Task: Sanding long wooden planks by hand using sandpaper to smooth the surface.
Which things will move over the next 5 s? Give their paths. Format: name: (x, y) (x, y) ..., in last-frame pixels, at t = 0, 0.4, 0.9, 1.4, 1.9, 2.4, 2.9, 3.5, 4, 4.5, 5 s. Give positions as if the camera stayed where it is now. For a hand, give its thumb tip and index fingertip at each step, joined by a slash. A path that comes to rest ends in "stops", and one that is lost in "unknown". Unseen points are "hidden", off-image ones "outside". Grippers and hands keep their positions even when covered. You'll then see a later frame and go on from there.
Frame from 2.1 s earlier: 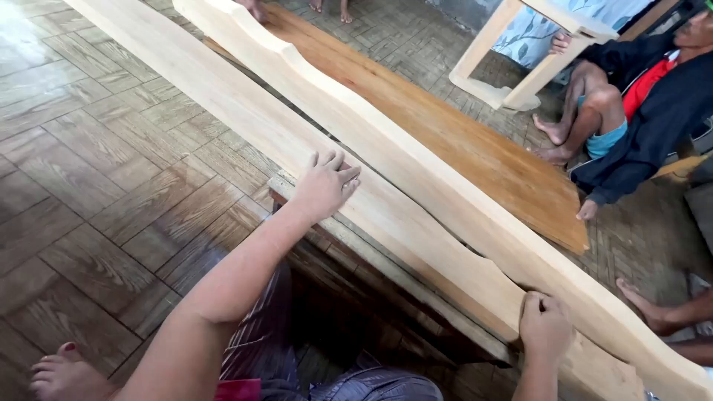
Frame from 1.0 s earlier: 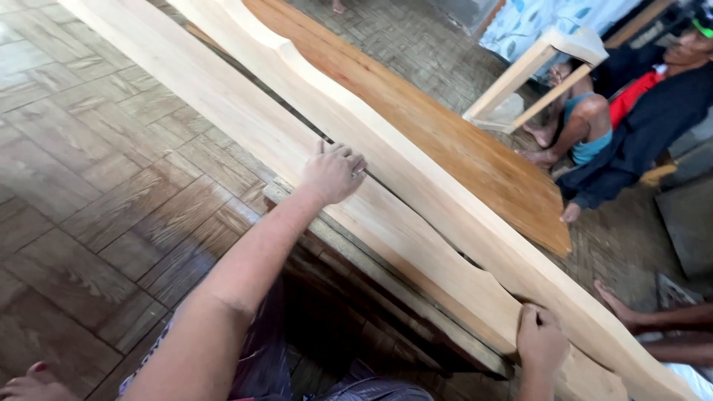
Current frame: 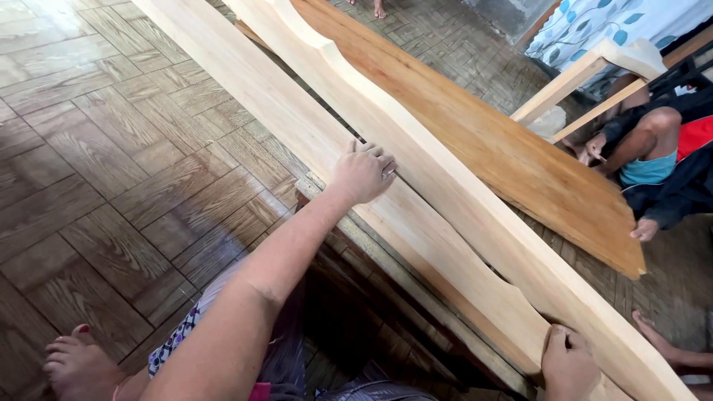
small folded reddish-brown sandpaper: (385, 170) (384, 171) (383, 172) (386, 172) (385, 170) (387, 171) (388, 175) (392, 215) (428, 243) (316, 145) (460, 297)
left hand: (398, 173)/(388, 166) (398, 173)/(390, 167) (398, 170)/(392, 165) (399, 170)/(392, 166) (398, 172)/(391, 163) (398, 172)/(392, 164) (386, 197)/(399, 178) (397, 231)/(408, 224) (424, 260)/(437, 253) (318, 146)/(332, 151) (464, 328)/(465, 323)
right hand: (564, 330)/(558, 332) (561, 330)/(552, 331) (559, 328)/(546, 329) (565, 330)/(549, 334) (565, 329)/(556, 329) (563, 328)/(560, 328) (562, 330)/(552, 331) (556, 331)/(542, 327) (558, 332)/(549, 328) (557, 332)/(546, 332) (566, 334)/(557, 335)

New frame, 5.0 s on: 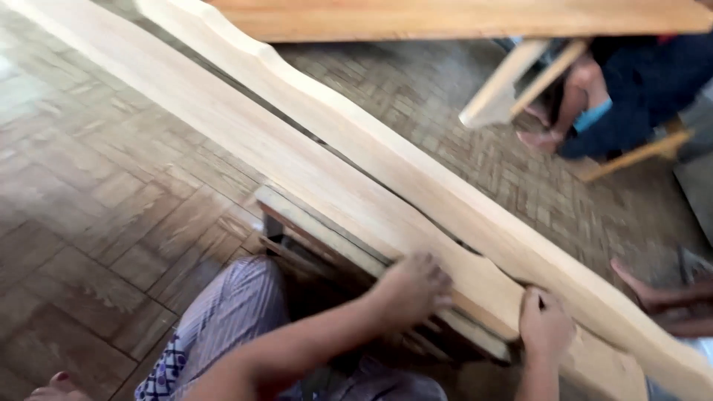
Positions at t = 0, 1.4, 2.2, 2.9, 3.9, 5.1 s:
small folded reddish-brown sandpaper: (432, 276) (269, 159) (382, 205) (476, 282) (401, 203) (421, 213)
left hand: (440, 305)/(441, 300) (253, 173)/(288, 165) (393, 215)/(400, 211) (472, 316)/(485, 298) (405, 221)/(404, 221) (437, 238)/(433, 227)
right hand: (538, 293)/(533, 296) (534, 295)/(523, 292) (534, 293)/(523, 294) (527, 289)/(525, 289) (528, 287)/(524, 287) (535, 292)/(519, 291)

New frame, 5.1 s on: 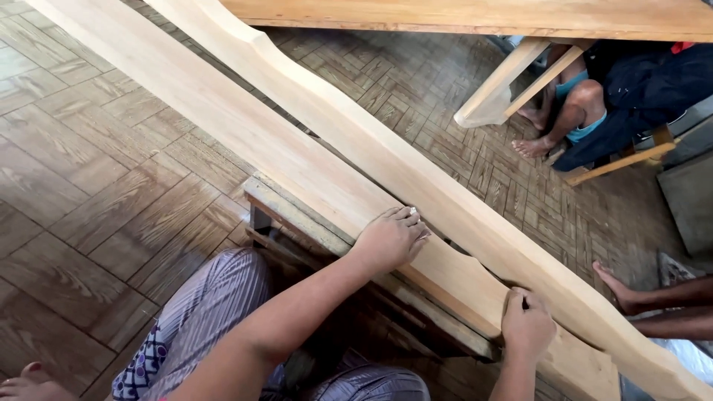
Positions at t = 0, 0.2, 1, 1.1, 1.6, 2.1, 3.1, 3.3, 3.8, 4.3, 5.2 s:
small folded reddish-brown sandpaper: (412, 214) (414, 214) (414, 215) (414, 216) (415, 214) (414, 215) (414, 214) (415, 214) (416, 214) (418, 219) (361, 199)
left hand: (427, 239)/(424, 228) (429, 246)/(425, 231) (428, 241)/(425, 230) (429, 241)/(425, 232) (430, 239)/(426, 229) (430, 241)/(425, 228) (429, 238)/(426, 229) (429, 238)/(426, 229) (430, 238)/(425, 228) (414, 255)/(434, 239) (379, 214)/(371, 212)

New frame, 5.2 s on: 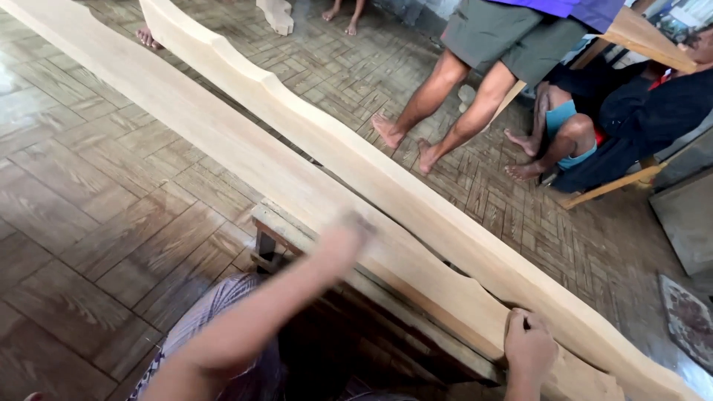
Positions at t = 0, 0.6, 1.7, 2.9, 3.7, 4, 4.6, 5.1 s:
small folded reddish-brown sandpaper: (359, 224) (282, 173) (367, 232) (393, 247) (404, 251) (275, 163) (436, 257) (276, 161)
left hand: (376, 238)/(368, 237) (295, 184)/(300, 177) (372, 248)/(382, 241) (387, 272)/(406, 266) (407, 277)/(423, 271) (288, 179)/(293, 176) (431, 281)/(447, 282) (277, 175)/(280, 186)

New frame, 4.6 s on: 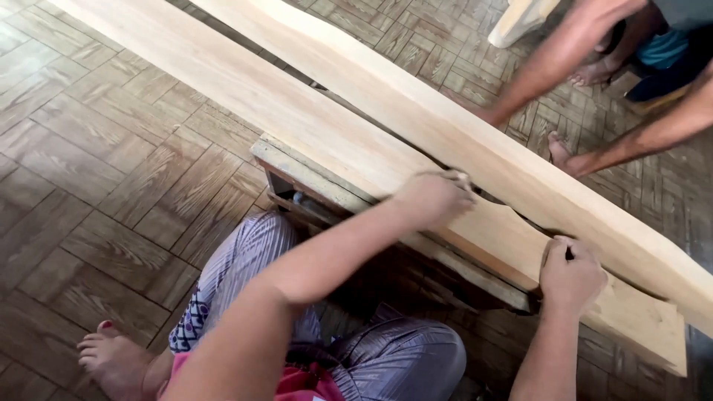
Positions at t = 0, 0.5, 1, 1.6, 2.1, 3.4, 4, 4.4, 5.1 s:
small folded reddish-brown sandpaper: (460, 180) (270, 83) (405, 192) (429, 197) (253, 82) (450, 174) (278, 87) (302, 105) (275, 95)
left hand: (453, 208)/(473, 208) (274, 101)/(280, 113) (389, 216)/(420, 215) (427, 227)/(436, 219) (271, 86)/(258, 97) (444, 192)/(450, 187) (291, 93)/(291, 98) (293, 126)/(306, 133) (282, 102)/(295, 100)
right hand: (564, 246)/(552, 243) (566, 243)/(554, 249) (570, 239)/(560, 251) (566, 248)/(551, 263) (565, 242)/(556, 248) (566, 248)/(561, 239) stops

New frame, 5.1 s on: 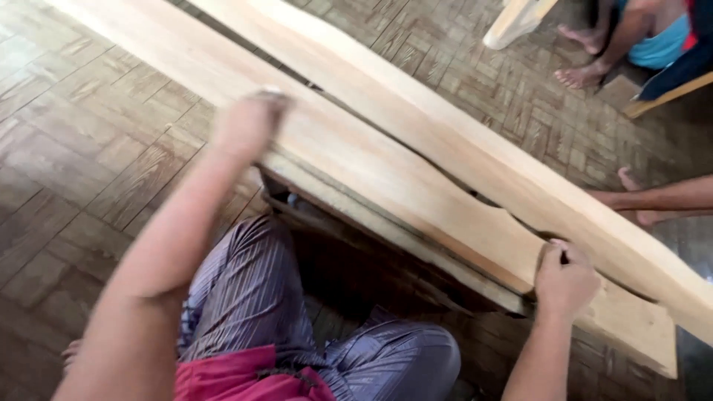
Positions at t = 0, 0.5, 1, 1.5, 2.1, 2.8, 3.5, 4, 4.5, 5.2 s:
small folded reddish-brown sandpaper: (273, 97) (444, 181) (455, 195) (453, 187) (487, 193) (432, 183) (408, 156) (439, 189) (407, 162) (389, 147)
left hand: (280, 104)/(294, 102) (457, 211)/(452, 204) (447, 204)/(453, 184) (441, 193)/(439, 167) (387, 145)/(382, 142) (353, 124)/(356, 121) (343, 118)/(341, 113) stops
right hand: (559, 250)/(554, 243) (550, 246)/(550, 240) (445, 208)/(455, 181) (454, 198)/(459, 193) (487, 203)/(491, 193) (420, 192)/(422, 183) (397, 162)/(400, 158) (434, 195)/(433, 189) (403, 173)/(399, 169) (383, 152)/(381, 151)

